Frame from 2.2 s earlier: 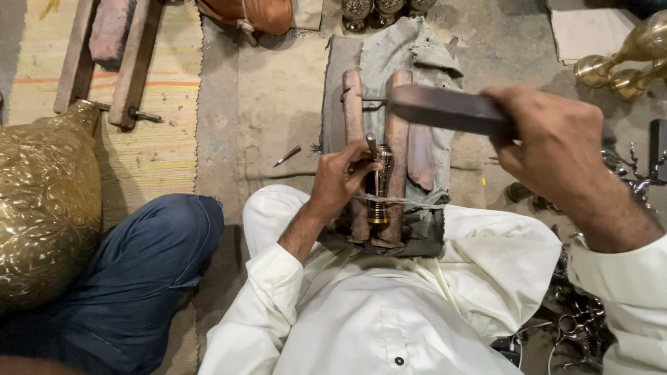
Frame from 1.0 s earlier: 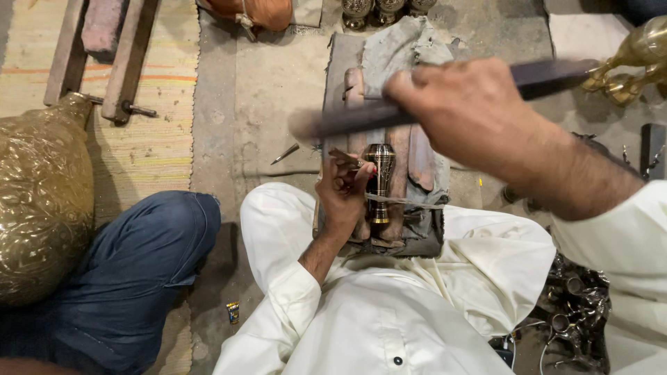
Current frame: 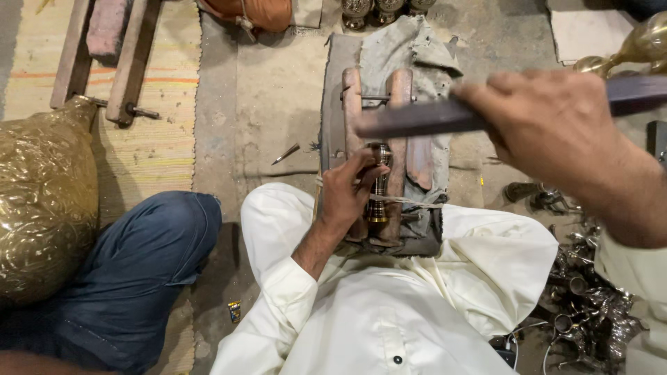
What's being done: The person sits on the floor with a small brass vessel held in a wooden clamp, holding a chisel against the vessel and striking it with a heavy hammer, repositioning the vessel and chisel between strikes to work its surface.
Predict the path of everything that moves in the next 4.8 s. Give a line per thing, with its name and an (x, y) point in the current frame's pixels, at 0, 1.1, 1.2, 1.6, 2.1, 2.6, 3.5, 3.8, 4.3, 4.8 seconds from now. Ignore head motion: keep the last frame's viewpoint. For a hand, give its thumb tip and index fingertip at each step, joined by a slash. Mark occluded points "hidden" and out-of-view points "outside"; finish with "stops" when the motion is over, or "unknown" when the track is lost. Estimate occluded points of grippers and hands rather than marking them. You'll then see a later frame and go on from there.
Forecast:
dark wooden hammer bar: (516, 108) (508, 170) (520, 159) (503, 161) (478, 97) (476, 108) (496, 185) (489, 203) (459, 206) (495, 200)
small metal chisel: (372, 156) (408, 163) (412, 163) (361, 151) (356, 153) (355, 159) (406, 169) (415, 177) (414, 157) (418, 169)
left hand: (383, 169)/(375, 155) (387, 173)/(406, 155) (391, 175)/(407, 156) (373, 166)/(368, 152) (369, 167)/(360, 158) (373, 170)/(360, 166) (390, 180)/(406, 162) (390, 178)/(411, 170) (394, 169)/(410, 151) (395, 167)/(415, 160)
right hand: (492, 112)/(474, 86) (514, 190)/(513, 151) (511, 183)/(523, 150) (503, 179)/(493, 144) (445, 109)/(421, 93) (439, 116)/(417, 94) (478, 199)/(499, 175) (493, 220)/(498, 186) (451, 233)/(463, 211) (491, 216)/(508, 184)

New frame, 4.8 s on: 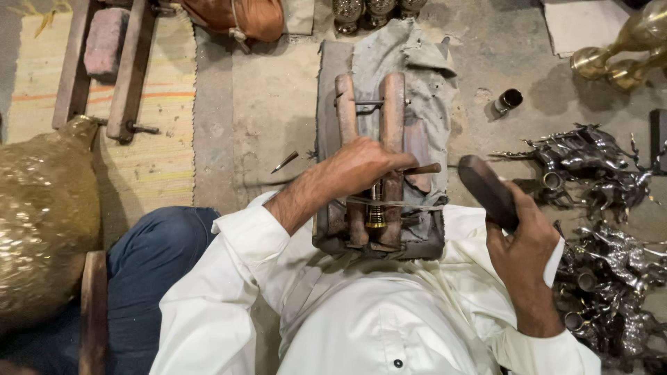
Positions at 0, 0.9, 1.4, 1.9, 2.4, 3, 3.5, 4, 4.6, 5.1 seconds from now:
dark wooden hammer bar: (496, 198) (481, 199) (471, 199) (486, 210) (503, 212) (465, 182) (502, 149) (506, 154) (498, 194) (498, 202)
small metal chisel: (417, 171) (408, 157) (407, 165) (418, 178) (414, 179) (359, 161) (375, 162) (401, 162) (411, 176) (404, 172)
left hand: (393, 169)/(413, 162) (390, 170)/(404, 150) (397, 177)/(411, 163) (389, 173)/(412, 168) (386, 175)/(408, 170) (373, 172)/(365, 159) (383, 175)/(378, 156) (390, 178)/(395, 158) (390, 184)/(407, 170) (380, 186)/(408, 166)
right hand: (493, 215)/(508, 182) (467, 213)/(487, 190) (455, 221)/(467, 204) (479, 222)/(494, 194) (491, 219)/(507, 193) (470, 195)/(465, 164) (487, 154)/(471, 124) (507, 178)/(507, 139) (495, 208)/(505, 181) (490, 222)/(507, 198)

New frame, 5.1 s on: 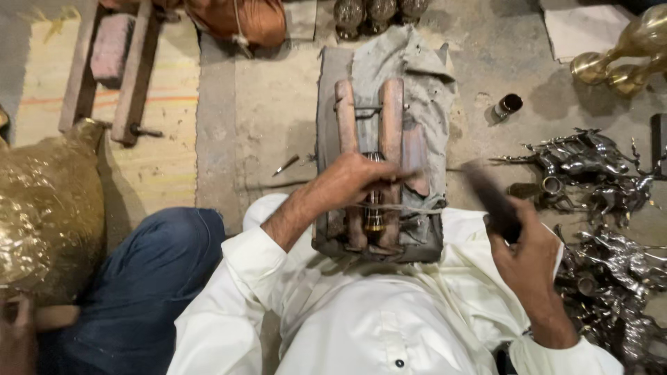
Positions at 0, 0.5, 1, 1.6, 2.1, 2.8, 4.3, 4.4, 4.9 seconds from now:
dark wooden hammer bar: (498, 206) (476, 204) (492, 199) (478, 186) (485, 156) (499, 158) (446, 155) (460, 171) (493, 182)
small metal chisel: (404, 176) (418, 173) (421, 174) (368, 165) (366, 187) (405, 164) (388, 158) (398, 167) (405, 170)
left hand: (380, 189)/(408, 170) (392, 180)/(413, 168) (390, 176)/(411, 167) (379, 177)/(369, 166) (380, 187)/(371, 170) (391, 179)/(399, 161) (388, 179)/(387, 153) (390, 182)/(395, 160) (390, 181)/(400, 167)
right hand: (490, 226)/(507, 202) (465, 222)/(482, 204) (487, 221)/(499, 189) (469, 212)/(478, 183) (461, 154)/(451, 136) (501, 178)/(498, 139) (433, 177)/(431, 158) (449, 190)/(449, 166) (497, 195)/(495, 160)

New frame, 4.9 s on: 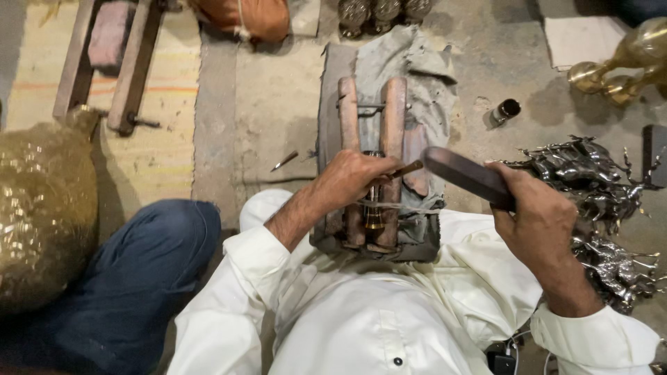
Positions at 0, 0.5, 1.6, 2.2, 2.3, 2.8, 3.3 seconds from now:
dark wooden hammer bar: (490, 185) (479, 151) (483, 128) (482, 116) (494, 114) (517, 130) (510, 162)
small metal chisel: (403, 170) (389, 160) (351, 162) (357, 170) (363, 165) (385, 160) (387, 159)
left hand: (388, 181)/(399, 167) (385, 175)/(385, 157) (368, 173)/(359, 168) (377, 177)/(364, 167) (378, 178)/(369, 166) (383, 174)/(380, 153) (390, 168)/(394, 147)
right hand: (494, 198)/(494, 163) (489, 167)/(479, 131) (468, 137)/(454, 114) (457, 123)/(428, 103) (460, 121)/(434, 101) (502, 136)/(480, 113) (512, 183)/(500, 144)

